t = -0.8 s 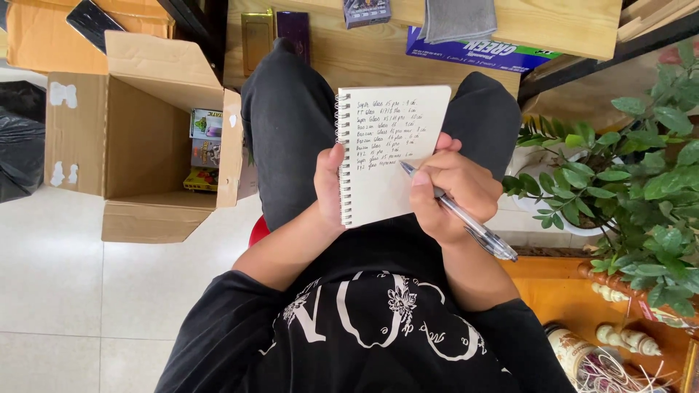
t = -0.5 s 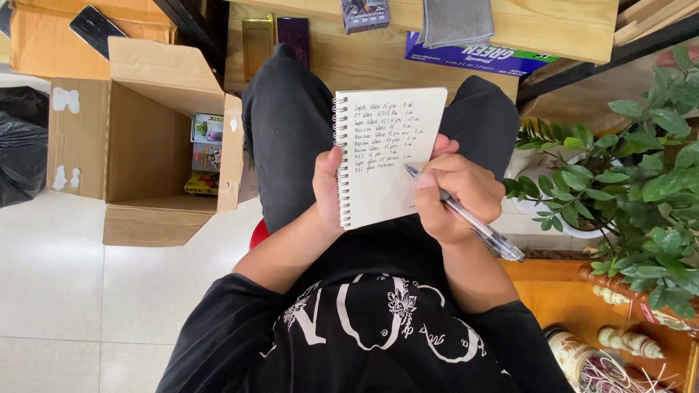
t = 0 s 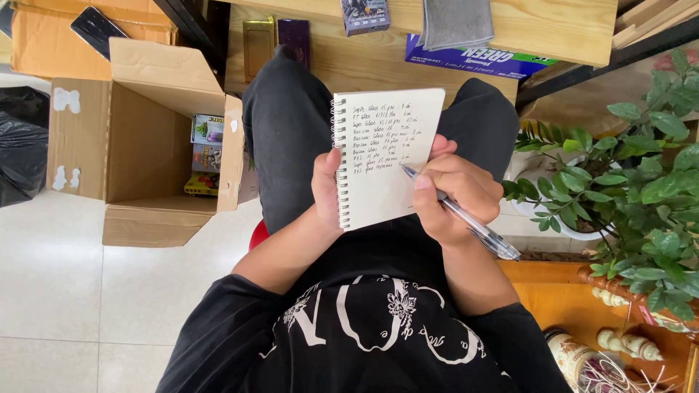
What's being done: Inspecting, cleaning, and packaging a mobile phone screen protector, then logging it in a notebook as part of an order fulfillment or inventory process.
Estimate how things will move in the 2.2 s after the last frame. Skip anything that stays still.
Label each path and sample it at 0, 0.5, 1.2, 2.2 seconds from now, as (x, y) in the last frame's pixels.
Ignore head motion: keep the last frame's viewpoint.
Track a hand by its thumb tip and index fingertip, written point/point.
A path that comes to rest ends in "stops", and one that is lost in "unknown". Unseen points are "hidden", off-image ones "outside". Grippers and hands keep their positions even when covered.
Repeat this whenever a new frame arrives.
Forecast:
white spiral notebook: (384, 156) (385, 157) (385, 156) (395, 140)
clear ballpoint pen: (460, 212) (461, 213) (464, 209) (456, 161)
left hand: (333, 151)/(417, 120) (334, 153)/(415, 121) (335, 151)/(415, 121) (379, 129)/(419, 108)
right hand: (415, 172)/(425, 191) (418, 171)/(428, 193) (421, 163)/(431, 188) (435, 137)/(434, 126)

